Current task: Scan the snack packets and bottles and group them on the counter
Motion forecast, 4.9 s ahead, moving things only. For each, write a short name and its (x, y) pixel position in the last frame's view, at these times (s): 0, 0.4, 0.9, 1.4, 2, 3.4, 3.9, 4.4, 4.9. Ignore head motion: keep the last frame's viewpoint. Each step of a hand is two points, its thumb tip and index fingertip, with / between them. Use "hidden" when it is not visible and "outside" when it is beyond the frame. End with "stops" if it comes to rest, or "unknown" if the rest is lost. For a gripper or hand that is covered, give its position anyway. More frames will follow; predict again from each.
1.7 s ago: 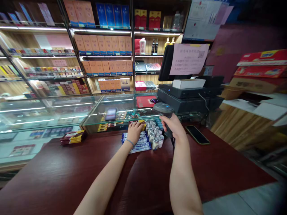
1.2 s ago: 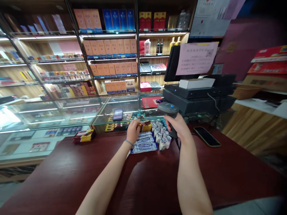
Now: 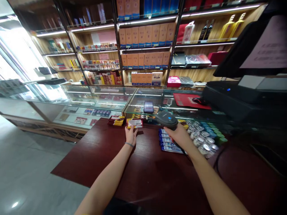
gray handheld barcode scanner: (167, 119) (150, 132) (151, 130) (153, 127) (154, 127) (215, 112) (243, 113) (244, 113) (226, 111)
maroon and yellow snack packet: (135, 123) (135, 123) (135, 123) (121, 113) (119, 119) (117, 117) stops
maroon and yellow snack packet: hidden hidden hidden hidden hidden (178, 122) (178, 122) (180, 122) (159, 123)
left hand: (133, 124)/(130, 124) (134, 125)/(130, 124) (133, 124)/(130, 125) (120, 117)/(119, 116) (122, 123)/(122, 120) (168, 122)/(173, 117) (181, 128)/(188, 124) (180, 127)/(186, 127) (163, 126)/(160, 124)
right hand: (163, 127)/(165, 125) (150, 139)/(151, 132) (152, 138)/(153, 131) (153, 136)/(154, 129) (153, 135)/(155, 130) (207, 120)/(214, 122) (232, 120)/(238, 123) (232, 120)/(236, 123) (215, 118)/(222, 121)

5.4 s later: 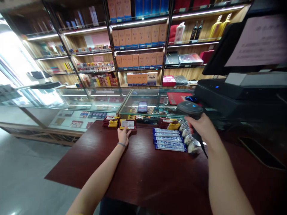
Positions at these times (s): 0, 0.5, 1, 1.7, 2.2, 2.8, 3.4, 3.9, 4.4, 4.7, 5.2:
gray handheld barcode scanner: (191, 109) (161, 117) (141, 133) (140, 131) (140, 132) (141, 132) (152, 121) (183, 111) (209, 108) stops
maroon and yellow snack packet: (128, 124) (127, 124) (127, 124) (115, 117) (113, 119) (114, 119) (111, 118) stops
left hand: (127, 125)/(124, 126) (125, 126)/(123, 127) (125, 125)/(123, 127) (113, 119)/(111, 121) (112, 123)/(114, 122) (117, 126)/(116, 121) (123, 125)/(123, 119) (153, 124)/(157, 119) (173, 129)/(179, 122) (173, 127)/(178, 124) (167, 126)/(173, 123)
right hand: (183, 118)/(190, 119) (157, 124)/(160, 123) (142, 141)/(142, 133) (141, 140)/(143, 133) (141, 139)/(142, 133) (141, 139)/(142, 134) (151, 128)/(152, 122) (179, 118)/(181, 116) (202, 116)/(208, 118) (203, 117)/(208, 118) (201, 116)/(207, 117)

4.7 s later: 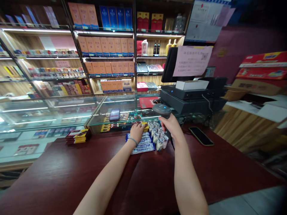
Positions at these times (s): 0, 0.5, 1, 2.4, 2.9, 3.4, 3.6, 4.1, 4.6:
gray handheld barcode scanner: (162, 110) (161, 111) (153, 112) (115, 138) (116, 135) (114, 136) (114, 136) (114, 137) (127, 129)
maroon and yellow snack packet: (144, 124) (141, 126) (112, 133) (103, 133) (103, 134) (76, 128) (73, 131) (78, 133) (80, 132)
left hand: (143, 129)/(147, 127) (136, 130)/(141, 126) (110, 135)/(107, 134) (102, 135)/(100, 135) (101, 135)/(100, 136) (74, 131)/(73, 131) (70, 135)/(67, 133) (82, 139)/(80, 134) (84, 140)/(83, 132)
right hand: (159, 118)/(162, 118) (157, 117)/(161, 117) (149, 119)/(153, 119) (116, 146)/(118, 138) (116, 144)/(117, 136) (114, 144)/(114, 137) stops

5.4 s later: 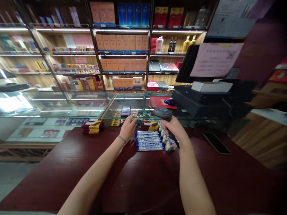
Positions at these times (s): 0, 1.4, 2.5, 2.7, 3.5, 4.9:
gray handheld barcode scanner: (163, 114) (174, 111) (134, 124) (126, 132) (125, 133) (127, 129)
maroon and yellow snack packet: (150, 124) (145, 122) (108, 127) (108, 127) (109, 127) (94, 123)
left hand: (136, 124)/(139, 118) (141, 124)/(144, 121) (107, 129)/(106, 129) (107, 129)/(106, 129) (107, 129)/(106, 129) (96, 130)/(96, 123)
right hand: (160, 121)/(163, 121) (170, 117)/(174, 119) (132, 132)/(134, 126) (127, 139)/(128, 132) (126, 141)/(128, 135) (124, 136)/(127, 130)

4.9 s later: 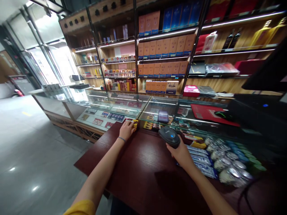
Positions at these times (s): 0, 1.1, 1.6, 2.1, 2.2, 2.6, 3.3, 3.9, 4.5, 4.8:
gray handheld barcode scanner: (170, 137) (232, 133) (273, 142) (274, 140) (273, 138) (243, 132) (170, 137) (164, 141) (165, 138) (163, 137)
maroon and yellow snack packet: hidden (195, 139) (195, 139) (197, 140) (197, 139) (164, 129) (147, 130) (147, 130) (138, 117) (133, 122)
left hand: (134, 128)/(136, 123) (178, 137)/(182, 131) (206, 150)/(208, 142) (196, 143)/(200, 143) (194, 141)/(200, 140) (167, 132)/(163, 127) (146, 132)/(144, 131) (147, 132)/(144, 131) (137, 122)/(137, 119) (133, 124)/(136, 122)
right hand: (167, 143)/(169, 138) (228, 143)/(229, 141) (264, 152)/(276, 155) (262, 150)/(275, 153) (260, 148)/(273, 152) (235, 141)/(240, 140) (169, 145)/(172, 137) (165, 150)/(167, 143) (164, 146)/(166, 140) (163, 145)/(165, 140)

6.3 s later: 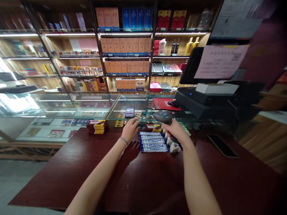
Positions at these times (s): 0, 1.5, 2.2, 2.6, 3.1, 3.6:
gray handheld barcode scanner: (163, 117) (178, 115) (146, 126) (132, 130) stops
maroon and yellow snack packet: (153, 126) (154, 125) (120, 129) (115, 129) stops
left hand: (139, 127)/(141, 121) (149, 127)/(152, 125) (119, 131)/(116, 130) (116, 130)/(114, 130) stops
right hand: (161, 125)/(163, 123) (174, 122)/(178, 123) unknown

